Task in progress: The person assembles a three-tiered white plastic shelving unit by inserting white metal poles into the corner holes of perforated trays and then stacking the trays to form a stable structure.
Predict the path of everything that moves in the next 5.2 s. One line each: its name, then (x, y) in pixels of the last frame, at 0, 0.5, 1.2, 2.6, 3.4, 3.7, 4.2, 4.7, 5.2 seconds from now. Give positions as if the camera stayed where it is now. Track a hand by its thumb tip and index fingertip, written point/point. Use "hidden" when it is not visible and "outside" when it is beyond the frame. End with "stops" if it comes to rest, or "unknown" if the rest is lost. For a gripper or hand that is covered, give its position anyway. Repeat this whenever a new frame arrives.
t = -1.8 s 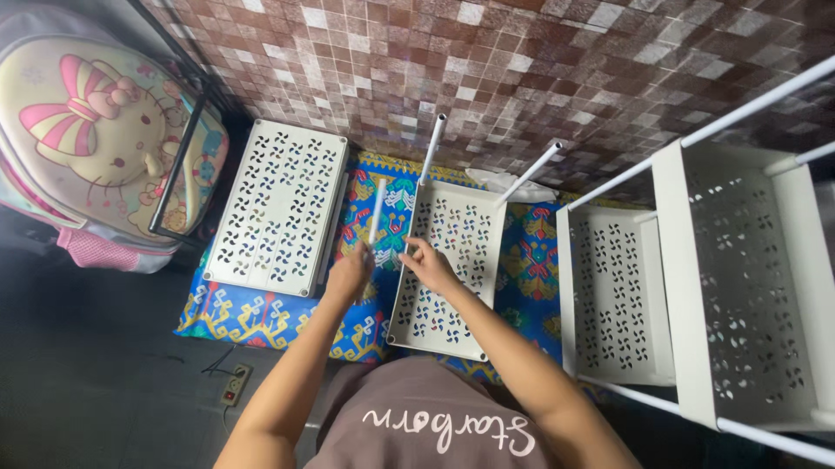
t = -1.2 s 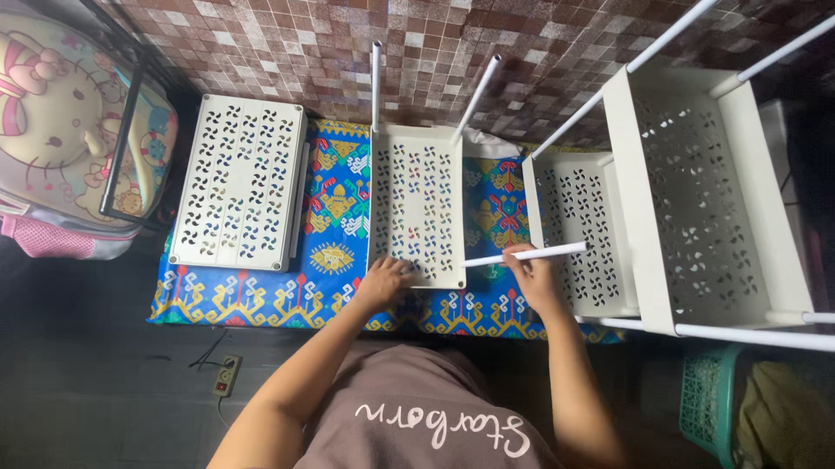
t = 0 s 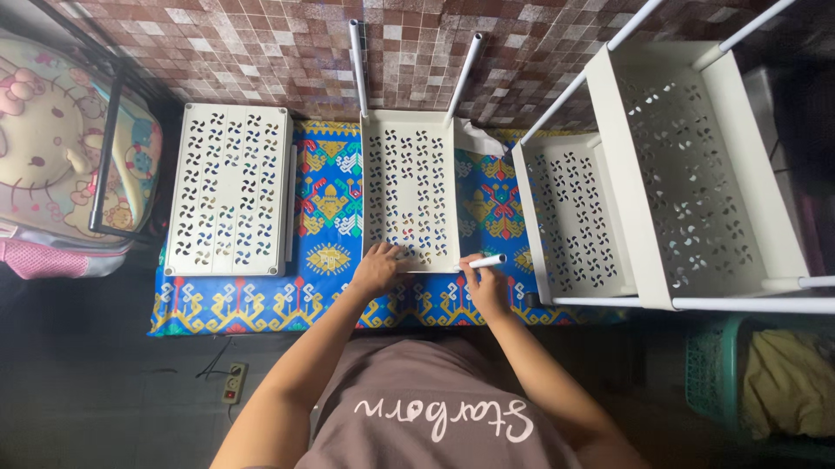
white perforated tray with corner poles: (410, 193) (409, 192) (407, 192) (410, 197) (400, 200) (400, 200) (400, 200) (427, 199) (467, 178)
white perforated tray: (231, 190) (231, 190) (231, 190) (231, 190) (231, 190) (231, 190) (238, 195) (283, 181) (294, 185)
white metal pole: (483, 263) (474, 259) (474, 259) (474, 259) (474, 259) (474, 259) (474, 259) (463, 274) (431, 252)
white metal pole: (291, 202) (291, 202) (384, 238) (364, 264) (347, 260) (347, 260) (347, 260) (338, 297) (359, 276)
white metal pole: (359, 69) (359, 69) (359, 69) (359, 69) (359, 69) (359, 69) (359, 69) (327, 107) (372, 126)
left hand: (406, 279)/(412, 263) (311, 231)/(293, 211) (372, 273)/(368, 251) (369, 272)/(355, 273) (330, 262)/(317, 245) (203, 263)/(170, 282) (216, 251)/(199, 248) (307, 270)/(282, 261) (316, 276)/(309, 267)
right hand: (464, 265)/(465, 263) (448, 298)/(461, 282) (374, 243)/(378, 244) (365, 267)/(367, 275) (342, 267)/(342, 238) (400, 304)/(401, 266) (488, 302)/(533, 281) (441, 276)/(449, 269) (377, 254)/(391, 246)

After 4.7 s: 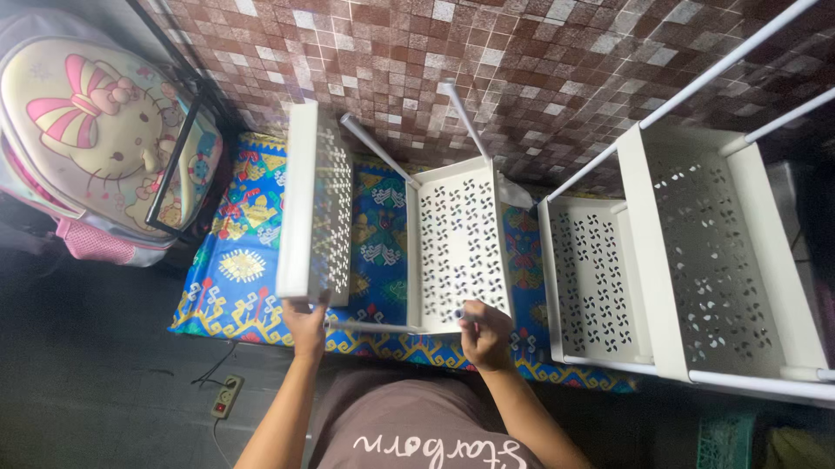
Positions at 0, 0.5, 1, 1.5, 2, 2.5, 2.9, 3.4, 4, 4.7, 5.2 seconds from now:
white perforated tray with corner poles: (459, 245) (501, 232) (499, 224) (495, 222) (495, 218) (501, 217) (507, 230) (506, 229) (533, 247) (522, 232) (521, 231)
white perforated tray: (317, 206) (322, 212) (315, 204) (352, 204) (361, 198) (364, 195) (367, 209) (366, 209) (352, 210) (341, 212) (342, 214)
white metal pole: (480, 320) (454, 295) (440, 291) (430, 297) (431, 295) (437, 293) (438, 306) (437, 305) (423, 304) (390, 301) (386, 304)
white metal pole: (365, 327) (388, 309) (388, 304) (386, 305) (405, 302) (419, 300) (424, 314) (423, 313) (422, 216) (412, 225) (411, 223)
white metal pole: (380, 151) (415, 172) (418, 170) (421, 174) (424, 171) (428, 167) (432, 180) (433, 177) (472, 152) (453, 146) (452, 143)
left hand: (326, 294)/(304, 282) (334, 301)/(328, 291) (317, 286)/(307, 272) (359, 300)/(354, 289) (358, 293)/(364, 287) (347, 312)/(347, 292) (353, 306)/(356, 300) (350, 204)/(358, 204) (344, 294)/(348, 286) (334, 236)/(328, 182) (340, 242)/(332, 186)
right hand: (460, 319)/(467, 313) (403, 290)/(417, 283) (389, 291)/(404, 284) (386, 295)/(396, 291) (382, 294)/(389, 289) (472, 326)/(475, 329) (509, 316)/(500, 311) (547, 225)/(523, 234) (566, 290)/(549, 271) (392, 286)/(380, 259) (394, 290)/(381, 267)

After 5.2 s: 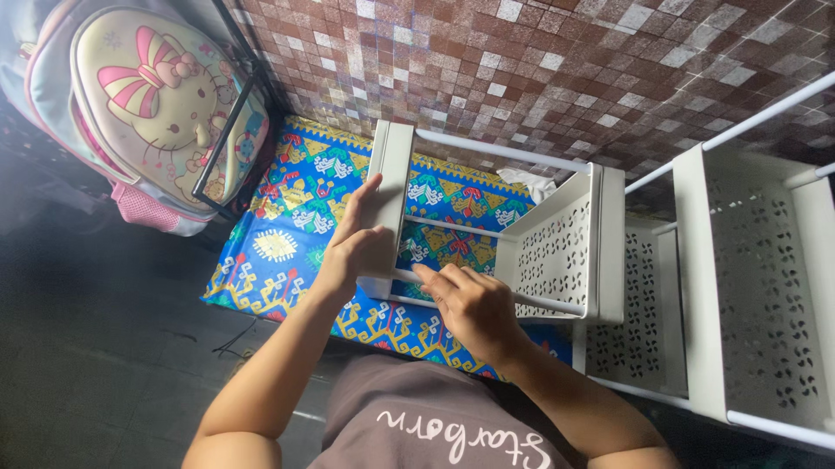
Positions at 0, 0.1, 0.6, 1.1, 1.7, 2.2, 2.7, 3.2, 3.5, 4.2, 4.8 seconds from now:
white perforated tray with corner poles: (561, 248) (562, 244) (555, 257) (547, 259) (563, 260) (460, 249) (411, 246) (406, 234) (406, 234) (389, 226) (383, 214)
white perforated tray: (386, 208) (386, 207) (385, 211) (380, 206) (397, 207) (310, 189) (281, 194) (272, 189) (272, 189) (250, 183) (252, 179)
two-tier white rack with poles: (701, 287) (701, 287) (701, 287) (701, 287) (701, 287) (701, 287) (701, 287) (704, 296) (683, 276) (607, 262) (588, 255)
white metal pole: (417, 302) (411, 302) (442, 311) (442, 304) (454, 304) (356, 313) (285, 298) (288, 291) (288, 291) (263, 289) (257, 281)
white metal pole: (451, 225) (451, 227) (456, 230) (459, 224) (475, 224) (412, 203) hidden hidden hidden hidden hidden
white metal pole: (501, 150) (502, 148) (500, 158) (495, 155) (503, 160) (426, 130) (381, 175) (371, 162) (371, 162) (349, 160) (348, 155)
left hand: (379, 235)/(378, 180) (370, 208)/(362, 163) (395, 118)/(404, 117) (396, 111)/(402, 106) (385, 207)/(367, 166) (258, 228)/(241, 227) (195, 265)/(196, 264) (176, 276)/(155, 273) (390, 236)/(355, 197) (388, 259)/(363, 217) (380, 251)/(358, 209)
right hand: (427, 290)/(417, 266) (422, 305)/(410, 264) (448, 148)/(442, 135) (436, 142)/(430, 118) (625, 289)/(636, 245) (440, 328)/(486, 291) outside outside (809, 424)/(794, 381) (596, 377)/(635, 341) (550, 349)/(589, 317)

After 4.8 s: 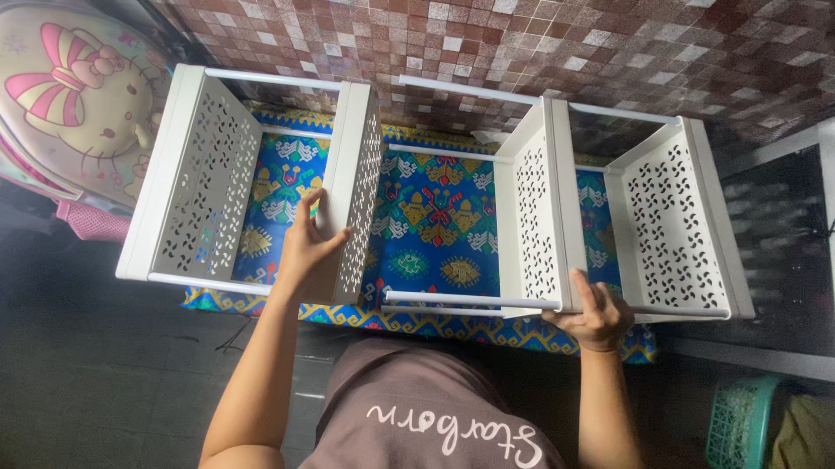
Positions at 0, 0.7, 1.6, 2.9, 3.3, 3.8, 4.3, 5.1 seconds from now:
white perforated tray with corner poles: (347, 193) (354, 194) (364, 188) (357, 183) (358, 184) (356, 183) (365, 177) (363, 189)
two-tier white rack with poles: (568, 208) (548, 210) (538, 210) (526, 209) (524, 209) (523, 206) (527, 220) (531, 211)
white metal pole: (222, 285) (227, 284) (240, 282) (237, 273) (235, 269) (230, 266) (257, 277) (243, 282)
left hand: (350, 233)/(319, 191) (357, 235)/(327, 195) (367, 229)/(335, 190) (338, 241)/(326, 252) (339, 237)/(327, 252) (336, 234)/(326, 246) (356, 235)/(347, 249) (347, 248)/(334, 264)
right hand: (540, 307)/(576, 269) (510, 297)/(547, 266) (503, 296)/(531, 275) (414, 293)/(407, 276) (414, 293)/(407, 277) (413, 293)/(405, 277) (416, 309)/(410, 291) (424, 300)/(417, 284)

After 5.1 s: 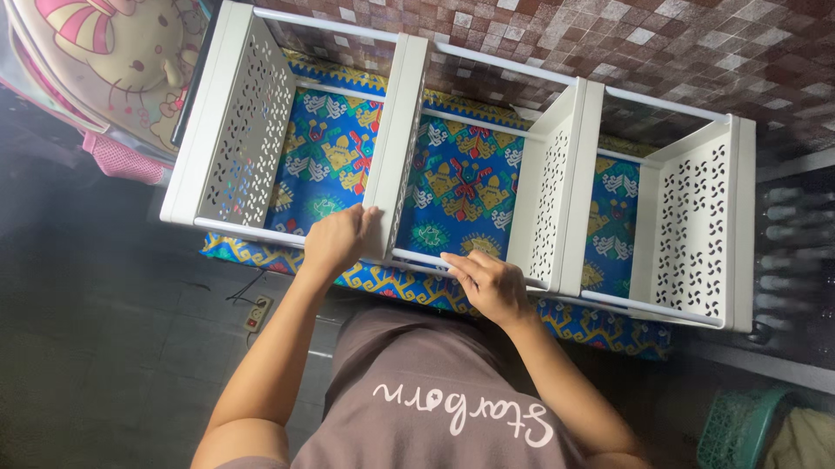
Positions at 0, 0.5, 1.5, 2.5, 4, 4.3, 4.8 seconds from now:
white perforated tray with corner poles: (397, 150) (396, 148) (400, 155) (399, 125) (396, 129) (397, 131) (401, 122)
white perforated tray: (232, 117) (234, 119) (239, 125) (187, 84) (167, 70) (173, 73) (176, 69)
two-tier white rack with poles: (578, 189) (578, 189) (585, 192) (651, 191) (657, 188) stops
white metal pole: (267, 234) (272, 237) (286, 240) (314, 212) (323, 216) (323, 216) (322, 200)
white metal pole: hidden hidden hidden (328, 122) (339, 122) (341, 123) (342, 110)
white metal pole: (339, 90) (339, 88) (344, 89) outside outside stops
left hand: (375, 210)/(360, 225) (374, 210)/(362, 224) (379, 196)/(365, 184) (373, 224)/(380, 199) (410, 22)/(388, 11) stops
right hand: (450, 272)/(445, 255) (449, 273)/(444, 256) (517, 212)/(548, 171) (535, 263)/(588, 252) (482, 50)/(473, 25) stops

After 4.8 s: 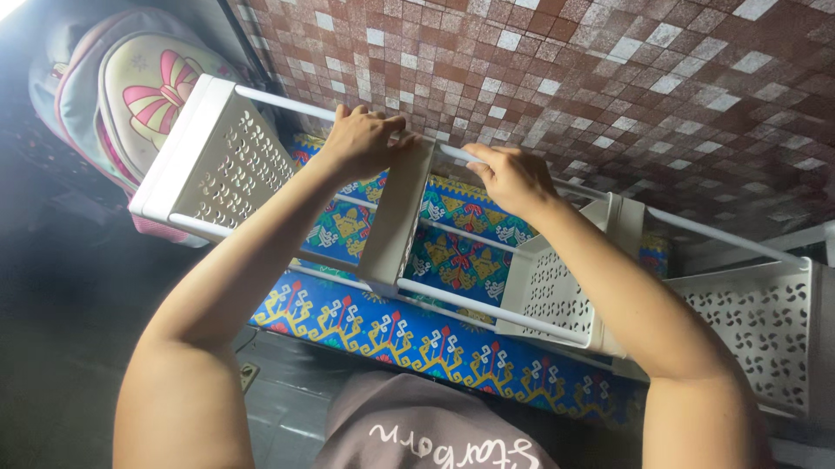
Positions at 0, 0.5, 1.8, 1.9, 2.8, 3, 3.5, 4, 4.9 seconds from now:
white perforated tray with corner poles: (402, 215) (395, 259) (406, 252) (406, 252) (392, 217) (396, 218) (397, 219) (388, 228) (383, 237)
white perforated tray: (219, 163) (232, 219) (268, 213) (268, 213) (225, 180) (229, 184) (230, 185) (230, 194) (212, 203)
two-tier white rack with poles: (613, 280) (603, 302) (562, 300) (562, 300) (604, 282) (609, 274) (604, 275) (589, 284) (590, 294)
white metal pole: (326, 276) hidden (365, 191) (365, 191) (314, 119) (318, 120) (318, 121) (310, 126) (306, 134)
white metal pole: (352, 201) (364, 151) (363, 146) (363, 146) (257, 241) (258, 239) (261, 238) (252, 241) (245, 256)
white metal pole: (309, 111) (268, 220) (296, 319) (296, 319) (311, 288) (314, 292) (315, 293) (324, 306) (313, 314)
left hand: (415, 143)/(397, 137) (388, 265)/(364, 247) (400, 250)/(387, 230) (407, 219)/(395, 207) (351, 281)/(365, 265) (343, 255)/(373, 254) (364, 242)/(371, 243) (192, 282)/(201, 271) (152, 258)/(168, 232)
right hand: (466, 164)/(464, 149) (452, 283)/(449, 260) (506, 257)/(539, 231) (532, 242)/(583, 218) (575, 366)/(645, 414) (525, 332)/(558, 317) (468, 302)/(470, 288) outside (792, 442)/(781, 391)

